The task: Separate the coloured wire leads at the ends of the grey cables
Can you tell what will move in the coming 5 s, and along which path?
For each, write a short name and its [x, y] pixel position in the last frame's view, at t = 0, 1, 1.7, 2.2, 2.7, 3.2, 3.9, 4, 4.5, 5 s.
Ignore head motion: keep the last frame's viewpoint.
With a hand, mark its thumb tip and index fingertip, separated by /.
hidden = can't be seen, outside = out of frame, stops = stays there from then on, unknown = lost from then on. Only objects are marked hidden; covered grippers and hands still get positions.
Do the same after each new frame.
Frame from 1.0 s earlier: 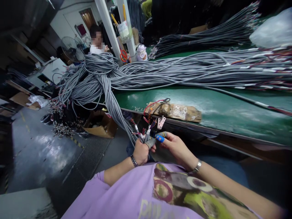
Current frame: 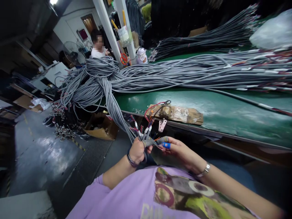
bunch of grey cables with coloured wire leads: [144, 139] [148, 137] [151, 134] [149, 138] stops
left hand: [155, 139]/[151, 143] [157, 139]/[154, 142] [160, 137]/[159, 137] [161, 138]/[157, 142] [160, 136]/[158, 139] [161, 136]/[158, 140] [161, 137]/[159, 139] [162, 137]/[159, 141] [161, 135]/[160, 140] [161, 134]/[159, 139]
right hand: [161, 144]/[160, 143] [167, 121]/[163, 127] [165, 118]/[159, 126] [163, 123]/[160, 126] [165, 121]/[164, 128] [166, 119]/[157, 124] stops

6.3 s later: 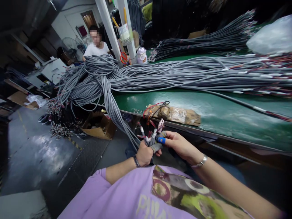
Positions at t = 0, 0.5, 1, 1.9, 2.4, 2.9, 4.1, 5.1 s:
left hand: [163, 143]/[160, 149] [160, 141]/[158, 146] [161, 137]/[159, 142] [160, 138]/[158, 143] [157, 134]/[157, 139] [158, 136]/[157, 141] [163, 144]/[161, 151] [154, 138]/[154, 145]
right hand: [158, 140]/[160, 143] [157, 140]/[162, 143] [163, 123]/[159, 132] [166, 119]/[159, 127] [165, 120]/[159, 128] [166, 119]/[157, 128] [156, 141]/[160, 145] [154, 138]/[154, 135]

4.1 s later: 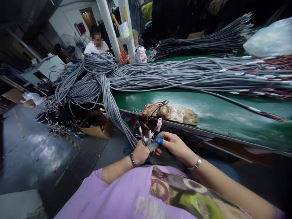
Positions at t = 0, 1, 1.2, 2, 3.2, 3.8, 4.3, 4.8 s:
bunch of grey cables with coloured wire leads: [147, 141] [142, 140] [143, 140] [143, 140] [145, 133] [148, 132] [147, 135] [147, 136]
left hand: [161, 142]/[159, 149] [153, 137]/[152, 143] [155, 139]/[155, 142] [155, 138]/[153, 143] [156, 134]/[155, 138] [160, 133]/[158, 137] [160, 137]/[158, 141] [160, 134]/[158, 139]
right hand: [155, 140]/[158, 143] [153, 136]/[152, 134] [150, 136]/[151, 133] [153, 136]/[156, 141] [160, 121]/[158, 129] [164, 118]/[154, 126] [165, 118]/[157, 125] [163, 119]/[155, 123]

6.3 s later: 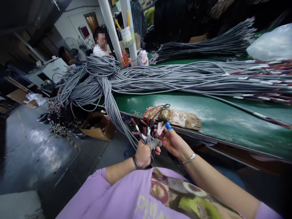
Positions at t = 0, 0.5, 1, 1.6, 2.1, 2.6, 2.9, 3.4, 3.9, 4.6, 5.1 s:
bunch of grey cables with coloured wire leads: [147, 140] [144, 139] [146, 139] [149, 147] [144, 143] [143, 143] [142, 142] [147, 135] [149, 137] [147, 138] [146, 140]
left hand: [159, 139]/[158, 144] [156, 136]/[156, 141] [158, 136]/[156, 143] [163, 150]/[161, 156] [157, 141]/[156, 147] [155, 143]/[156, 148] [153, 139]/[154, 146] [162, 137]/[162, 144] [163, 139]/[162, 146] [161, 137]/[160, 143] [160, 140]/[160, 146]
right hand: [167, 123]/[158, 129] [165, 124]/[159, 129] [165, 122]/[156, 128] [154, 143]/[157, 147] [158, 143]/[161, 146] [152, 141]/[156, 143] [155, 141]/[159, 144] [163, 124]/[160, 134] [164, 121]/[155, 129] [163, 123]/[153, 132] [167, 121]/[158, 130]

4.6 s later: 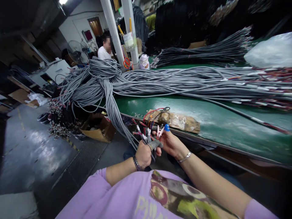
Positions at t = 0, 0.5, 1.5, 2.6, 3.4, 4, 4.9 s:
bunch of grey cables with coloured wire leads: [147, 140] [146, 141] [145, 142] [156, 162] [115, 145] [147, 150] [148, 151]
left hand: [160, 139]/[160, 145] [160, 142]/[160, 148] [158, 140]/[159, 147] [177, 180]/[176, 169] [120, 136]/[126, 143] [162, 152]/[163, 150] [163, 153]/[159, 157]
right hand: [163, 125]/[153, 134] [166, 123]/[157, 132] [167, 127]/[159, 131] [164, 164]/[161, 163] [175, 147]/[173, 150] [157, 160]/[158, 165] [157, 148]/[158, 152]

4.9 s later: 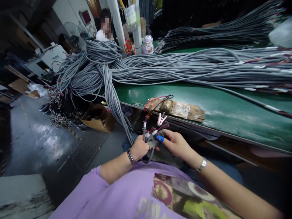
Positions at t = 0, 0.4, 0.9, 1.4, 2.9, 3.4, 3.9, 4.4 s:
bunch of grey cables with coloured wire leads: [147, 139] [142, 134] [146, 134] [144, 134] [147, 124] [148, 125] [146, 127] [148, 126]
left hand: [162, 141]/[158, 146] [154, 133]/[152, 140] [162, 137]/[156, 145] [158, 135]/[155, 143] [158, 131]/[156, 134] [160, 132]/[156, 134] [161, 131]/[155, 136] [163, 131]/[157, 134]
right hand: [156, 137]/[158, 140] [158, 135]/[160, 139] [155, 134]/[157, 137] [157, 132]/[157, 135] [165, 114]/[160, 122] [165, 112]/[158, 120] [163, 115]/[159, 122] [164, 112]/[159, 119]

